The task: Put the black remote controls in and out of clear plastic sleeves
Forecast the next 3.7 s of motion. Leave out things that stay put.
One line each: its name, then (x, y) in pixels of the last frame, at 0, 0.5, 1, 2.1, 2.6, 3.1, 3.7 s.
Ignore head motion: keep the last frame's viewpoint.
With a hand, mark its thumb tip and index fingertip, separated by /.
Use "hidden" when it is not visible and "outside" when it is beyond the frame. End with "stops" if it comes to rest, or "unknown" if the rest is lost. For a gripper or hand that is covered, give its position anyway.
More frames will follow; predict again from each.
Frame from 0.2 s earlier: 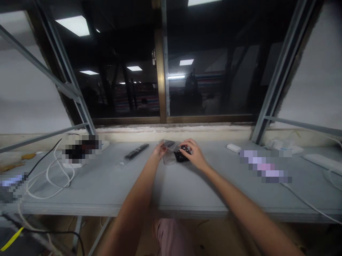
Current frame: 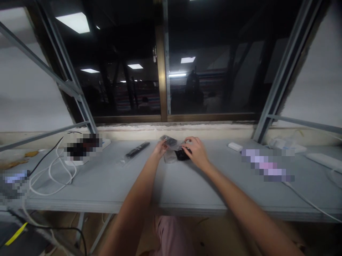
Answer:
black remote control: (170, 142) (174, 142) (176, 142) (185, 138) (204, 135) (195, 147) (193, 146)
clear plastic sleeve: (172, 144) (175, 143) (174, 142) hidden hidden (167, 150) (168, 154)
left hand: (166, 140)/(167, 140) (169, 141)/(171, 141) (173, 141)/(174, 142) unknown
right hand: (183, 147)/(181, 147) (184, 149)/(182, 148) (187, 149)/(180, 144) (195, 140)/(192, 135) (209, 133)/(208, 135) (196, 146)/(194, 143) (197, 150)/(194, 145)

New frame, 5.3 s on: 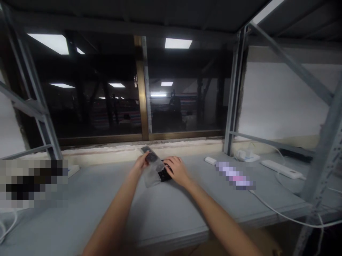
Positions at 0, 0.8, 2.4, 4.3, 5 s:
black remote control: (152, 157) (153, 161) (158, 164) (184, 166) (182, 167)
clear plastic sleeve: (154, 159) (154, 162) (153, 162) (151, 179) (145, 179)
right hand: (167, 167)/(163, 163) (165, 169)/(162, 166) (166, 170)/(160, 166) (183, 166)/(184, 164) (156, 181)/(152, 175)

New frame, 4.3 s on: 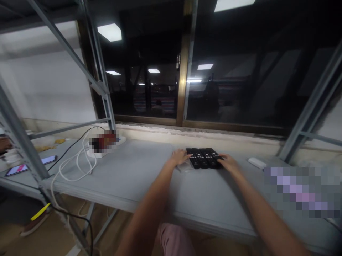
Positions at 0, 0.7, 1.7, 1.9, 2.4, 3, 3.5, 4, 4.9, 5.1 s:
black remote control: (219, 159) (218, 158) (218, 158) (218, 158) (218, 158) (218, 158) (218, 158) (214, 157) (206, 140) (192, 148)
clear plastic sleeve: (183, 161) (181, 159) (185, 161) (186, 153) (183, 145) (179, 142) (177, 143) (169, 149) (168, 148) (164, 148)
left hand: (191, 155)/(189, 154) (164, 146)/(167, 146) (165, 145)/(168, 146) (165, 143)/(167, 144) (174, 136)/(188, 140) (172, 136)/(181, 139) (174, 135)/(181, 137) (166, 140)/(168, 141) (166, 140)/(166, 140) (160, 140)/(160, 140)
right hand: (218, 158)/(219, 156) (190, 164)/(186, 158) (187, 158)/(187, 159) (189, 150)/(188, 149) (189, 152)/(187, 151) (189, 154)/(185, 152) (187, 155)/(183, 148) (216, 157)/(222, 151) (204, 147)/(202, 140) (198, 157)/(192, 147)

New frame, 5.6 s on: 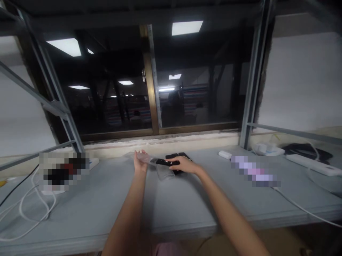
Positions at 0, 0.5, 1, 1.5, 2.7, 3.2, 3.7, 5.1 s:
black remote control: (164, 163) (160, 163) (164, 150) (168, 149) (124, 167) (122, 169) (120, 171) (120, 171)
clear plastic sleeve: (165, 174) (165, 174) (165, 174) (165, 174) (163, 171) (160, 154) (168, 154) (151, 156)
clear plastic sleeve: (141, 158) (145, 150) (163, 150) (170, 151) (123, 170) (120, 175) stops
left hand: (136, 151)/(141, 151) (149, 147)/(152, 148) (165, 147)/(169, 145) (170, 151)/(173, 150) (126, 167)/(122, 161) (142, 160)/(137, 156) unknown
right hand: (170, 169)/(165, 160) (165, 180)/(160, 160) (169, 160)/(167, 148) (173, 154)/(171, 154) (167, 173)/(163, 171) (173, 159)/(169, 158) (173, 156)/(173, 154) (185, 158)/(186, 151)

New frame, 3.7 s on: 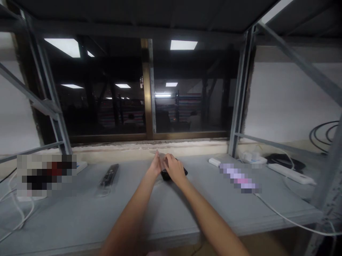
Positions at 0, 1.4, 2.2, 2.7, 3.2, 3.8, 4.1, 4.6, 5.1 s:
black remote control: (184, 171) (176, 165) (179, 158) (168, 156) (165, 162) (153, 166) (158, 157) stops
clear plastic sleeve: (160, 159) (143, 161) (146, 163) (146, 162) (145, 160) (147, 159) (153, 151) (159, 155) (158, 158)
right hand: (165, 161)/(165, 160) (177, 164)/(177, 157) (177, 156)/(177, 159) (173, 163)/(170, 155) (170, 169)/(167, 163) (155, 179)/(153, 160) (158, 169)/(158, 156) (161, 167)/(163, 159) (162, 166)/(161, 162)

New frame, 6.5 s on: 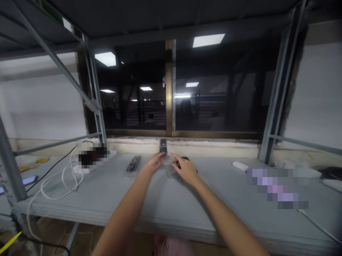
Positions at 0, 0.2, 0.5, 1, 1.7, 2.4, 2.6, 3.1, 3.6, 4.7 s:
black remote control: (164, 149) (150, 159) (144, 162) (143, 163) stops
black remote control: (193, 161) (193, 161) (193, 161) (193, 161) (193, 161) (193, 161) (193, 161) (193, 161) (195, 159) (185, 163)
clear plastic sleeve: (165, 154) (149, 161) (142, 166) (141, 166) stops
clear plastic sleeve: (171, 171) (171, 171) (172, 169) (171, 162) (173, 151) (174, 153) (168, 154) (167, 153) (166, 154) (157, 155)
left hand: (165, 153)/(166, 152) (151, 160)/(153, 156) (141, 150)/(142, 153) (166, 151)/(160, 159) (168, 147)/(181, 150) unknown
right hand: (174, 165)/(170, 154) (168, 179)/(165, 169) (175, 178)/(165, 175) (181, 161)/(179, 162) (183, 160)/(179, 155) (181, 164)/(179, 155) (182, 164)/(182, 153) (200, 164)/(201, 163) (200, 164)/(201, 158) (192, 165)/(187, 160)

